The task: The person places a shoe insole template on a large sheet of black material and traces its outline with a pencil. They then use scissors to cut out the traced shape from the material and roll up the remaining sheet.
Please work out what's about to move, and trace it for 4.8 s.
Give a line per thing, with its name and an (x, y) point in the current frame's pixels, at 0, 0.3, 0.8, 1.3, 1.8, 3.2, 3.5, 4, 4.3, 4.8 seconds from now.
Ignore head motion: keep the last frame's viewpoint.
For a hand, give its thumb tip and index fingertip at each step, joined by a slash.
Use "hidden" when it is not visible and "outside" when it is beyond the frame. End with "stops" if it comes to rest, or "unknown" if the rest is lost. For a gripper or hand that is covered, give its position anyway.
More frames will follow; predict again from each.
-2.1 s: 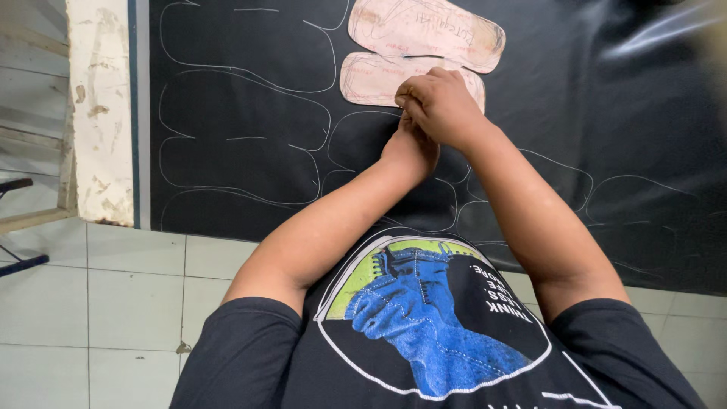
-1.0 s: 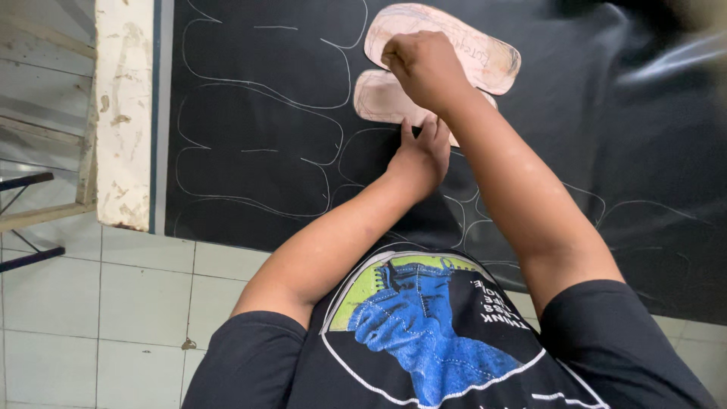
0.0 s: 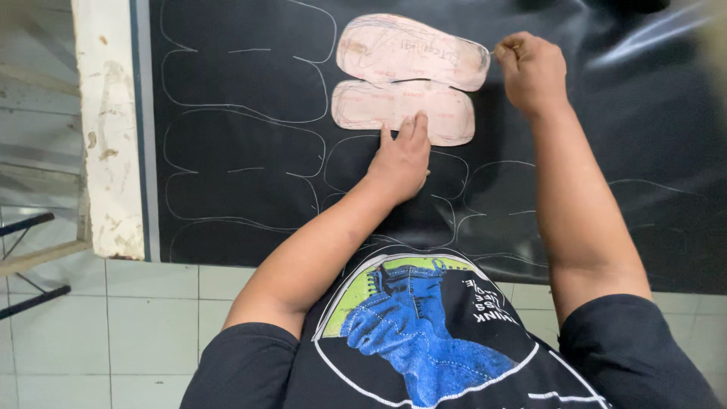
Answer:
pink double insole template: (409, 81) (409, 81) (409, 81) (409, 81) (409, 81) (409, 81) (428, 81) (550, 100) (527, 103) (535, 109)
short yellow pencil: (500, 50) (487, 78) (490, 118) (477, 135) (405, 126) (500, 109) (489, 136) (597, 149) (610, 130) (633, 97)
left hand: (425, 174)/(421, 134) (426, 174)/(423, 134) (429, 166)/(424, 139) (422, 83)/(424, 110) (417, 77)/(423, 107) (414, 139)/(423, 115) (412, 139)/(415, 98) (400, 120)/(400, 86) (448, 142)/(420, 111) (464, 152)/(448, 120)
right hand: (499, 48)/(501, 47) (481, 79)/(485, 78) (488, 119)/(490, 118) (473, 136)/(479, 136) (404, 131)/(404, 124) (490, 112)/(485, 116) (469, 137)/(478, 140) (572, 153)/(586, 158) (556, 154)/(568, 153) (618, 63)/(634, 34)

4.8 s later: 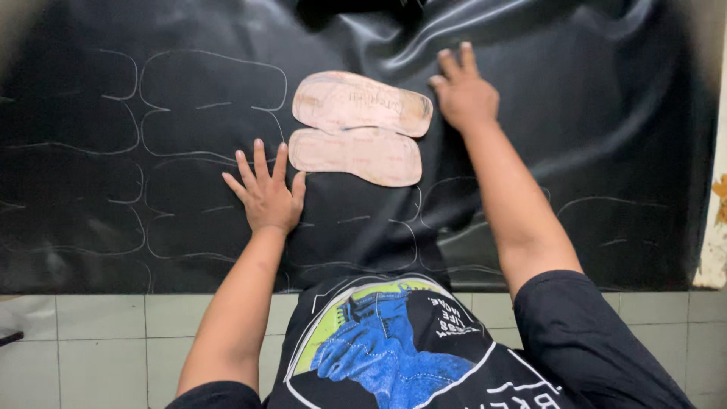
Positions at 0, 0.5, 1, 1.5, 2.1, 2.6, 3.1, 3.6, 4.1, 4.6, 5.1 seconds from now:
pink double insole template: (359, 128) (359, 128) (382, 126) (373, 115) (365, 116) stops
short yellow pencil: (461, 109) (470, 72) hidden hidden (445, 156) (446, 156) (446, 155) (445, 155) stops
left hand: (303, 175)/(283, 146) (310, 180)/(286, 147) (313, 177)/(283, 143) (307, 166)/(287, 138) (306, 164)/(295, 143) (301, 162)/(295, 144) (300, 162)/(293, 143) (301, 161)/(283, 144) (300, 161)/(294, 145) stops
right hand: (436, 80)/(445, 53) (454, 73)/(470, 52) (429, 167)/(443, 167) (431, 155)/(437, 142) (425, 170)/(442, 137) (425, 168)/(438, 139) stops

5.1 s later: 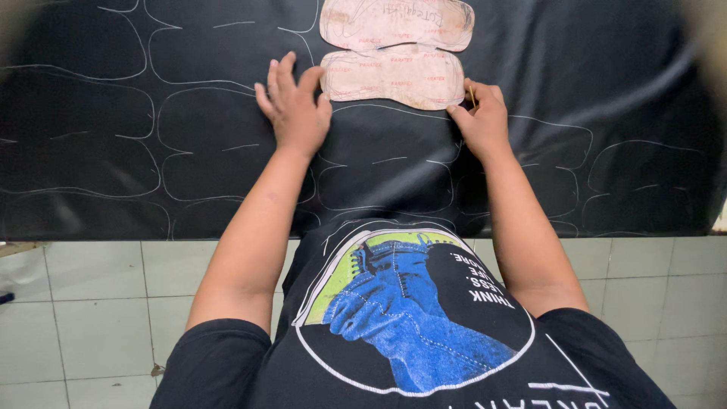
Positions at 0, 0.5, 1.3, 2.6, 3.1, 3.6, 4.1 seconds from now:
short yellow pencil: (473, 97) (427, 94) (337, 89) outside (482, 45) (489, 82) (416, 104)
left hand: (324, 100)/(324, 79) (416, 118)/(411, 86) (423, 135)/(427, 116) (417, 125)/(415, 115) (412, 130)/(412, 114) (412, 119)/(415, 110) (410, 63)/(419, 88)
right hand: (451, 108)/(466, 82) (431, 62)/(431, 59) (336, 93)/(337, 87) outside (475, 47)/(479, 45) (483, 80)/(483, 78) (414, 109)/(415, 102)

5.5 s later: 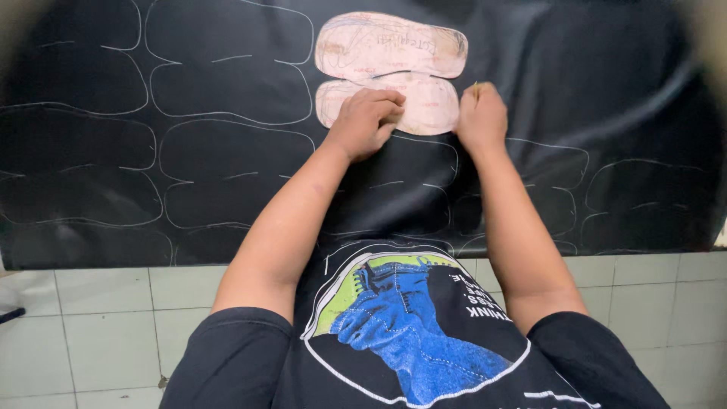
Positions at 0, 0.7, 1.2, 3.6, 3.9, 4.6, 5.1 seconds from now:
pink double insole template: (390, 73) (551, 89) (525, 94) (525, 94) (525, 94) (516, 94) (507, 87)
left hand: (392, 125)/(398, 115) (387, 174)/(383, 143) (381, 174)/(377, 146) (403, 184)/(374, 164) (401, 183)/(373, 162) (432, 181)/(422, 151) (443, 150)/(425, 113)
right hand: (467, 86)/(468, 88) (570, 138)/(583, 139) (577, 137)/(593, 126) outside outside (523, 165)/(560, 119) (524, 153)/(562, 112)

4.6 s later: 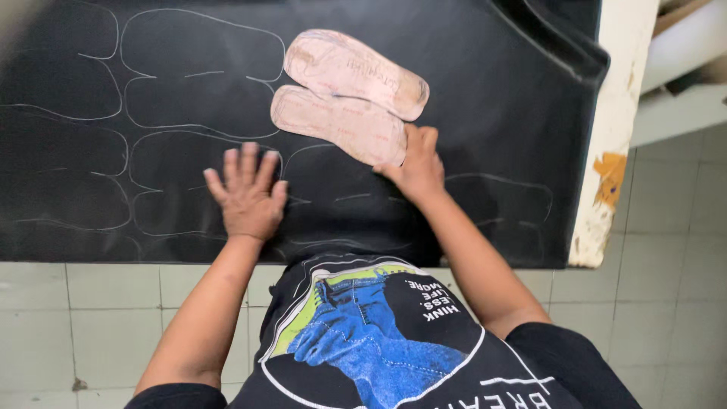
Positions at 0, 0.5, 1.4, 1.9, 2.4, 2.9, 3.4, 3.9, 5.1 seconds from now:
pink double insole template: (349, 98) (349, 92) (368, 93) (360, 96) (361, 95) (361, 90) (357, 94) (358, 94) (360, 100)
left hand: (282, 183)/(268, 151) (293, 152)/(265, 113) (297, 144)/(276, 113) (297, 141)/(288, 118) (298, 140)/(290, 119) unknown
right hand: (377, 170)/(408, 125) (384, 159)/(418, 119) (420, 138)/(427, 114) (419, 150)/(433, 126) (422, 148)/(434, 122) (420, 147)/(432, 121) (419, 148)/(431, 122) (419, 148)/(431, 123) (338, 128)/(341, 127)

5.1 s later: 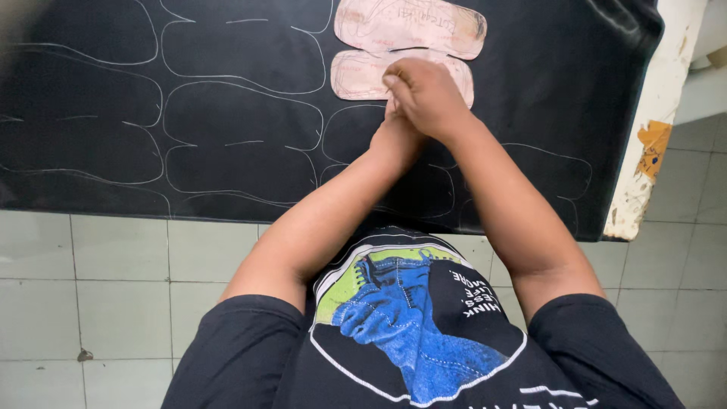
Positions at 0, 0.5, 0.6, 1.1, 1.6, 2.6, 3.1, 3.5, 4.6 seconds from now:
short yellow pencil: hidden (370, 87) (353, 82) (357, 32) outside (496, 50) (487, 71) (470, 116) (425, 49)
left hand: (421, 130)/(426, 99) (429, 130)/(434, 106) (430, 130)/(433, 106) (427, 119)/(423, 98) (427, 113)/(417, 92) (416, 124)/(420, 101) (412, 123)/(420, 104) (414, 83)/(413, 86) (409, 117)/(415, 97)
right hand: (388, 80)/(389, 81) (365, 91)/(370, 90) (347, 87)/(354, 86) (374, 38)/(378, 40) outside (489, 49)/(492, 49) (485, 70)/(484, 71) (466, 117)/(467, 116) (419, 50)/(413, 50)

